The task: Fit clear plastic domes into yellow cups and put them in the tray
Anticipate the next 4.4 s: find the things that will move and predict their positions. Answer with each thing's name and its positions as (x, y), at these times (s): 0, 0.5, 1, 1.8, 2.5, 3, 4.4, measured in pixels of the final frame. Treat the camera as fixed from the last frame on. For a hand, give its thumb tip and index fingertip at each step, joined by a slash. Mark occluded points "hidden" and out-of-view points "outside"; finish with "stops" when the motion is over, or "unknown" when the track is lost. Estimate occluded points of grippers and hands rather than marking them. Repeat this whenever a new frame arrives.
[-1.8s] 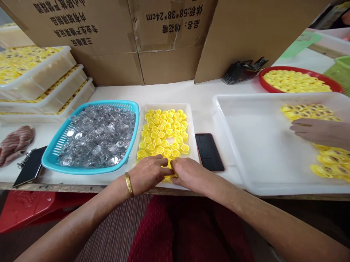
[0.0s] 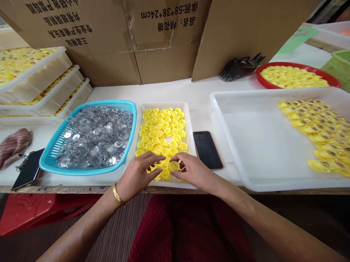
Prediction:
yellow plastic cup: (174, 166) (175, 163) (175, 165) (185, 165) (185, 164) (187, 160) (184, 162)
clear plastic dome: hidden (172, 162) (172, 166) (178, 166) (178, 163) (180, 169) (182, 162)
left hand: (161, 168)/(166, 159) (175, 166)/(178, 156) (172, 171)/(177, 165) (180, 173)/(185, 164) (186, 169)/(186, 161) (180, 175)/(183, 170) (183, 165)/(188, 153)
right hand: (172, 171)/(170, 163) (171, 169)/(166, 160) (173, 169)/(168, 164) (188, 169)/(180, 162) (181, 171)/(176, 159) (186, 165)/(181, 156) (182, 166)/(176, 159)

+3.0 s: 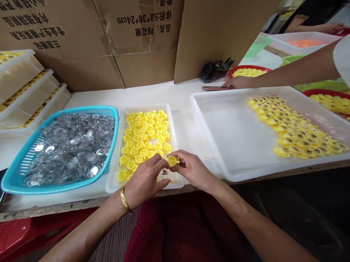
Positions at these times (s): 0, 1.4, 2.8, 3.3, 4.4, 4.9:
yellow plastic cup: (172, 161) (168, 163) (171, 161) hidden (175, 166) (253, 151)
clear plastic dome: (165, 171) (165, 164) hidden hidden hidden hidden
left hand: (166, 177)/(168, 171) (167, 166)/(171, 154) (167, 167)/(174, 155) (173, 168)/(178, 155) (181, 162)/(178, 157) (159, 162)/(157, 156)
right hand: (171, 166)/(167, 158) (166, 168)/(160, 161) (165, 161)/(161, 161) (168, 157)/(165, 153) (175, 156)/(172, 150) (247, 146)/(246, 145)

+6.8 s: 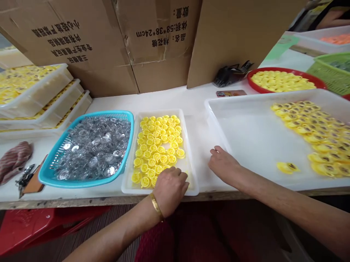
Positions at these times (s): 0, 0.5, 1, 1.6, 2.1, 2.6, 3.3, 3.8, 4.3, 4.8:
yellow plastic cup: hidden hidden hidden (173, 160) (173, 161) (175, 168) (176, 170) (177, 167) (179, 165) (182, 163)
clear plastic dome: hidden hidden hidden hidden hidden (119, 152) (133, 156) (145, 159) (167, 163) (171, 164)
left hand: (186, 182)/(184, 182) (115, 150)/(119, 151) (121, 154)/(121, 149) (122, 158)/(124, 153) (120, 151)/(119, 155) (123, 152)/(125, 146) (120, 153)/(121, 142) (154, 162)/(154, 151) (173, 165)/(168, 154) (176, 167)/(173, 157)
right hand: (223, 167)/(222, 174) (181, 169)/(179, 170) (176, 167)/(173, 160) (179, 159)/(175, 160) (178, 160)/(174, 159) (182, 167)/(178, 168) (180, 169)/(177, 169) (178, 168)/(172, 161) (179, 168)/(175, 159) (178, 168)/(177, 158)

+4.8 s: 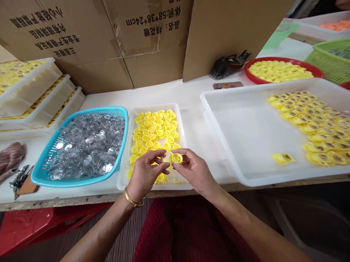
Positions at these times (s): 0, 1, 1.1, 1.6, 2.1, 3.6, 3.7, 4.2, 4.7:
clear plastic dome: (166, 159) (166, 159) (167, 158) (169, 156) (161, 156) (174, 156) (175, 155) (176, 153) (167, 148)
left hand: (171, 162)/(167, 152) (168, 166)/(168, 155) (169, 165)/(171, 153) (168, 159)/(168, 153) (161, 150)/(159, 149) (173, 152)/(172, 150) (175, 151)/(173, 149) (178, 149)/(176, 148) (168, 145)/(168, 142)
right hand: (173, 162)/(172, 153) (173, 164)/(172, 155) (172, 162)/(172, 153) (173, 160)/(172, 151) (172, 164)/(171, 154) (178, 163)/(170, 147) (178, 163)/(170, 147) (179, 160)/(171, 144) (177, 159)/(175, 145)

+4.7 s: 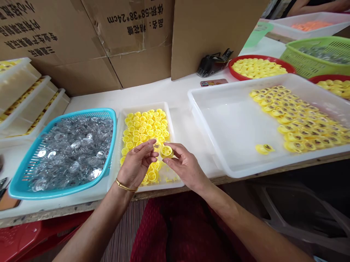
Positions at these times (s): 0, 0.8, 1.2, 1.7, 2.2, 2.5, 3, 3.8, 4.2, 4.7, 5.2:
clear plastic dome: (155, 148) (167, 154) (169, 153) (167, 151) (165, 152) (164, 152) stops
left hand: (156, 145)/(156, 142) (165, 152)/(164, 146) (167, 153)/(164, 150) (169, 152)/(167, 147) (168, 156)/(164, 149) (167, 157)/(164, 150) (167, 154)/(162, 148) (164, 149)/(162, 146) (166, 152)/(162, 146) (166, 154)/(163, 147) (166, 155)/(163, 149)
right hand: (166, 158)/(163, 145) (164, 159)/(169, 149) (168, 160)/(169, 148) (166, 157)/(169, 149) (166, 157)/(167, 149) (167, 158)/(166, 148) (168, 157)/(166, 148) (168, 154)/(165, 145) stops

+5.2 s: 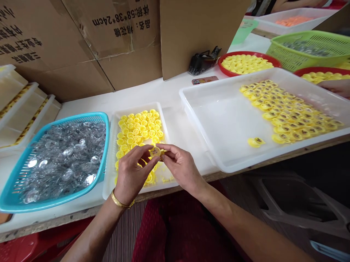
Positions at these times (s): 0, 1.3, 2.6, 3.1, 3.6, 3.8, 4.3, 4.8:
yellow plastic cup: (156, 153) (158, 152) (159, 153) (160, 159) (149, 168) (141, 173) (128, 189) (132, 200)
clear plastic dome: (155, 152) (157, 152) (157, 153) (157, 158) (146, 166) (137, 171) (123, 186) hidden
left hand: (158, 156)/(156, 150) (160, 157)/(160, 148) (160, 157)/(160, 147) (157, 154)/(160, 149) (146, 162)/(149, 155) (137, 167)/(143, 160) (127, 193)/(132, 169) (126, 200)/(131, 173)
right hand: (161, 154)/(156, 145) (160, 152)/(161, 149) (157, 151)/(163, 144) (165, 147)/(162, 143) (149, 160)/(153, 161) (140, 165)/(145, 166) (125, 186)/(135, 178) (126, 207)/(126, 196)

